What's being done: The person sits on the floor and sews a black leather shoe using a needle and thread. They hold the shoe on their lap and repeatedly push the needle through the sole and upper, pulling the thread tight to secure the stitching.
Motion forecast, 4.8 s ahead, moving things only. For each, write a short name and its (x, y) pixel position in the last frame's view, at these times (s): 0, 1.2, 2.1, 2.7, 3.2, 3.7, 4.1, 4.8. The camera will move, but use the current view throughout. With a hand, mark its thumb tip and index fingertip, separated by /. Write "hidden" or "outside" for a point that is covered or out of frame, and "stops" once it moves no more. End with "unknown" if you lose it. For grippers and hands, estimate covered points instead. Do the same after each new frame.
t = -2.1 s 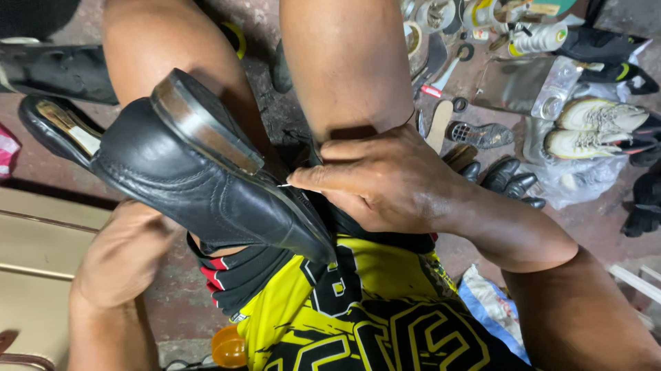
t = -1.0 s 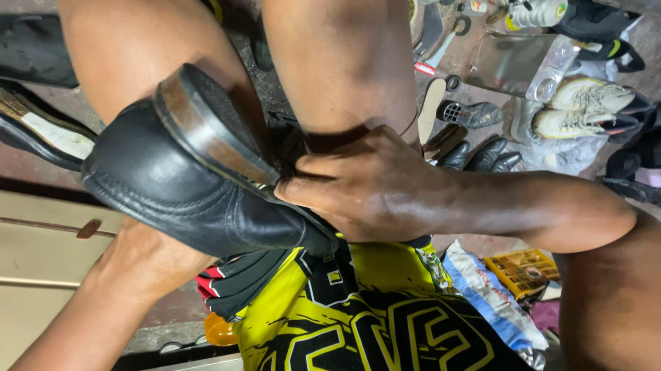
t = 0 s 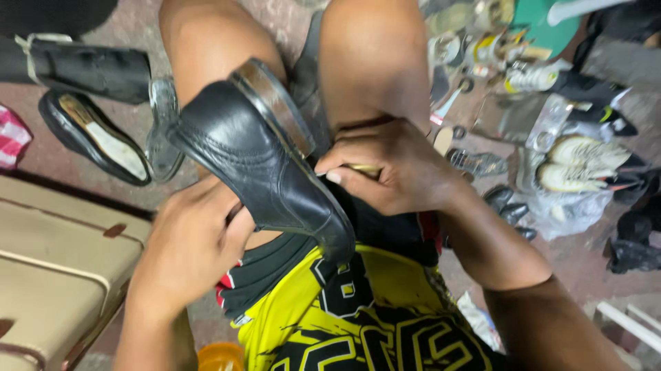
black leather shoe with brown heel: (263, 165) (256, 172) (264, 156) (303, 116) (261, 159) (247, 163) (252, 157) (245, 146)
wooden-handled stitching awl: (353, 169) hidden hidden (391, 196) (371, 229) (370, 215) (369, 204) (320, 191)
black sewing thread: (362, 124) (409, 145) (363, 156) (415, 138) (397, 144) (397, 143) (302, 208) (285, 219)
left hand: (233, 211)/(228, 201) (274, 206)/(275, 191) (257, 175)/(258, 161) (350, 176)/(348, 169) (271, 238)/(270, 225) (223, 219)/(216, 195) (320, 236)/(296, 179) (323, 236)/(282, 156)
right hand: (335, 174)/(323, 169) (334, 199)/(321, 182) (397, 142)/(447, 134) (398, 219)/(390, 186) (354, 234)/(357, 229) (326, 207)/(331, 195) (340, 229)/(345, 222) (326, 208)/(330, 169)

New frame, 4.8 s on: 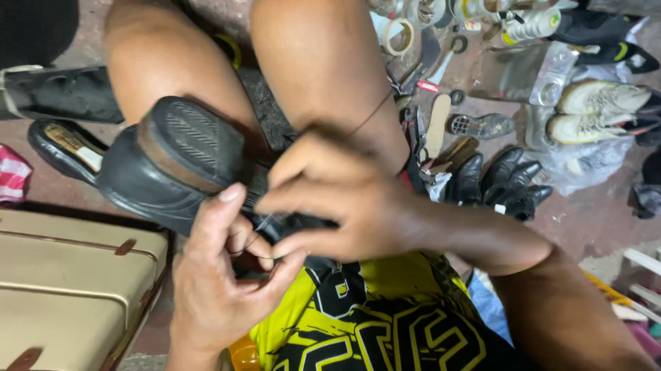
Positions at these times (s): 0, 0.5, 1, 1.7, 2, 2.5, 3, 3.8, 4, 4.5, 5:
black leather shoe with brown heel: (196, 180) (198, 187) (192, 181) (200, 189) (203, 186) (210, 193) (214, 186) (221, 194) (223, 204) (225, 177) (208, 214)
wooden-handled stitching awl: (271, 220) hidden hidden (302, 191) (304, 190) (317, 200) (302, 192) hidden hidden hidden hidden
black sewing thread: (253, 242) (336, 138) (349, 113) (336, 116) (345, 112) (346, 108) (352, 117) (365, 96) (364, 102) (374, 102) (330, 132)
left hand: (297, 251)/(231, 186) (295, 252)/(212, 193) (275, 248)/(220, 210) (174, 227)/(163, 239) (115, 247)/(105, 271) (231, 235)/(222, 205) (231, 225)/(225, 209) (237, 242)/(233, 204) (237, 253)/(232, 214) (236, 256)/(232, 196) (142, 245)/(145, 193)
right hand: (282, 234)/(276, 197) outside (300, 214)/(272, 176) (263, 246)/(257, 173) (265, 244)/(259, 175) (289, 252)/(273, 152) (297, 234)/(294, 181) (318, 148)/(341, 166) (296, 157)/(322, 163) (320, 135)/(327, 158) (402, 112)/(394, 85)

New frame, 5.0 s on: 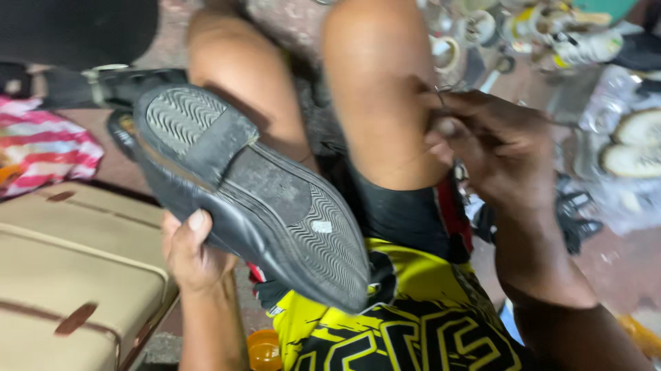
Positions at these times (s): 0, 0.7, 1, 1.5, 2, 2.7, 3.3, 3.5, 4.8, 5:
black leather shoe with brown heel: (253, 198) (247, 240) (251, 229) (253, 212) (267, 174) (268, 168) (270, 157) (272, 155) (290, 154) (288, 157)
wooden-handled stitching awl: hidden (392, 139) (347, 177) (272, 240) (317, 179) (320, 174) (318, 170) (324, 169) (374, 160) (344, 165)
black sewing thread: (367, 135) (318, 162) (345, 152) (402, 118) (402, 118) (402, 118) (402, 118) (402, 118) (448, 103) (427, 106)
left hand: (199, 216)/(205, 175) (179, 239)/(199, 175) (194, 242)/(198, 168) (219, 243)/(212, 174) (255, 220)/(268, 192) (281, 208)/(280, 175) (280, 199)/(282, 166) (288, 192)/(287, 162) (212, 184)/(223, 187) (254, 170)/(266, 178)
right hand: (434, 121)/(429, 96) (405, 150)/(406, 144) (337, 221)/(317, 211) (317, 245)/(278, 232) (351, 191)/(325, 176) (353, 183)/(325, 167) (345, 180)/(324, 163) (339, 178)/(326, 166) (356, 168)/(340, 159) (355, 171)/(339, 161)

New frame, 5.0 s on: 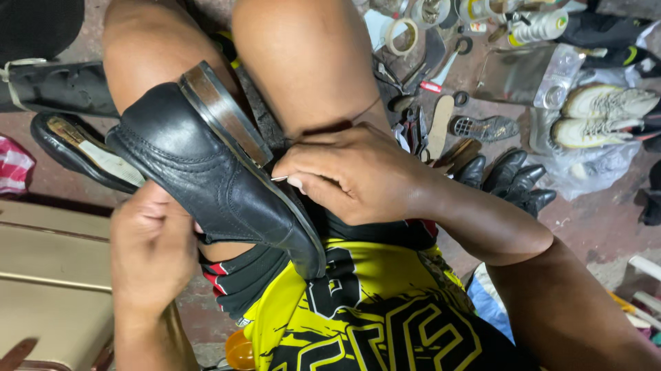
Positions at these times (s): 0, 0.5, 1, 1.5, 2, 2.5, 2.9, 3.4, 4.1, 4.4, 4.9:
black leather shoe with brown heel: (222, 173) (220, 172) (225, 159) (236, 132) (230, 148) (205, 164) (173, 169) (161, 152) (246, 139) (239, 133) (231, 140)
wooden-handled stitching awl: (285, 177) (307, 163) (326, 151) (327, 166) (329, 182) (350, 221) hidden hidden (359, 142) (343, 159) (323, 169)
black sewing thread: (367, 109) (346, 118) (316, 139) (335, 151) (378, 102) (308, 231) (181, 159) (184, 160) (331, 127) (371, 111) (370, 118)
left hand: (189, 188)/(204, 194) (215, 209)/(235, 191) (223, 194)/(229, 179) (293, 205)/(290, 188) (204, 230)/(173, 207) (271, 237)/(262, 193) (307, 229)/(258, 151) (311, 221)/(264, 137) (205, 179)/(205, 171) (209, 201)/(200, 214) (165, 188)/(163, 188)
right hand: (297, 183)/(279, 173) (298, 193)/(288, 173) (320, 170)/(353, 138) (359, 167)/(396, 152) (310, 190)/(295, 160) (333, 235)/(335, 231) (355, 132)/(352, 129) (445, 98)/(429, 74) (360, 167)/(351, 108) (296, 194)/(307, 111) (281, 198)/(291, 120)

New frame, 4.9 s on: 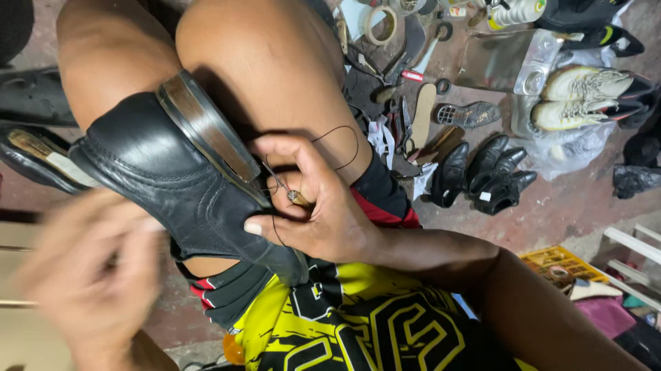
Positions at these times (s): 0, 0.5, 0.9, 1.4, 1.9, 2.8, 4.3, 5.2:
black leather shoe with brown heel: (196, 180) (197, 184) (200, 180) (200, 181) (191, 187) (182, 226) (203, 201) (210, 180)
wooden-handled stitching awl: (294, 196) (323, 194) (304, 190) (366, 157) hidden hidden (272, 193) (263, 179)
black sewing thread: (336, 146) (324, 149) (333, 127) (368, 107) (311, 120) (292, 144) (304, 136) hidden
left hand: (136, 222)/(134, 222) (198, 218)/(196, 223) (186, 223)/(163, 243) (208, 217)/(209, 211) (202, 217)/(194, 203) (142, 265)/(140, 214) (193, 232)/(203, 202) (218, 192)/(217, 157)
right hand: (253, 229)/(258, 149) (306, 238)/(303, 131) (297, 212)/(298, 190) (359, 121)/(354, 142) (280, 137)/(304, 156) (391, 113)/(379, 97) (299, 191)/(267, 186) (284, 178)/(270, 175)

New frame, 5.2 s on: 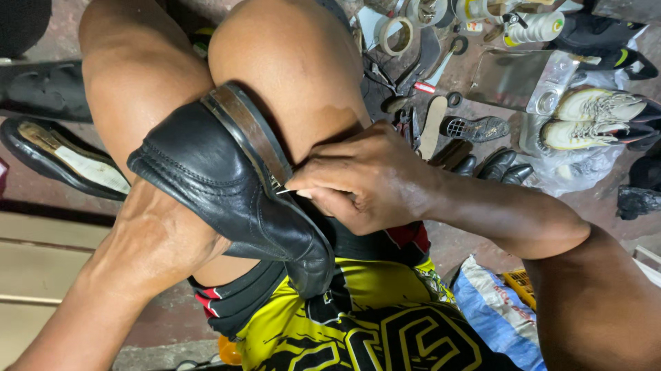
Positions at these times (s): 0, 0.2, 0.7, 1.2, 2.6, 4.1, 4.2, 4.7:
black leather shoe with brown heel: (240, 188) (242, 188) (262, 196) (256, 205) (247, 192) (227, 209) (228, 209) (224, 185)
wooden-handled stitching awl: (289, 190) (313, 186) (352, 175) (349, 177) (304, 188) (295, 223) (317, 216) (308, 239)
black sewing thread: hidden hidden (144, 209) (190, 241) hidden (363, 166) (360, 168) (370, 183)
left hand: (243, 198)/(246, 166) (236, 198)/(242, 168) (36, 231)/(52, 237) (216, 227)/(205, 222) (222, 221)/(227, 213) (185, 274)/(147, 253) (203, 275)/(174, 246) (315, 254)/(290, 180)
right hand: (309, 190)/(296, 186) (296, 194)/(304, 191) (326, 191)/(314, 186) (322, 188)/(310, 185) (311, 206)/(327, 169) (295, 223)/(291, 212) (308, 229)/(309, 224) (310, 237)/(312, 221)

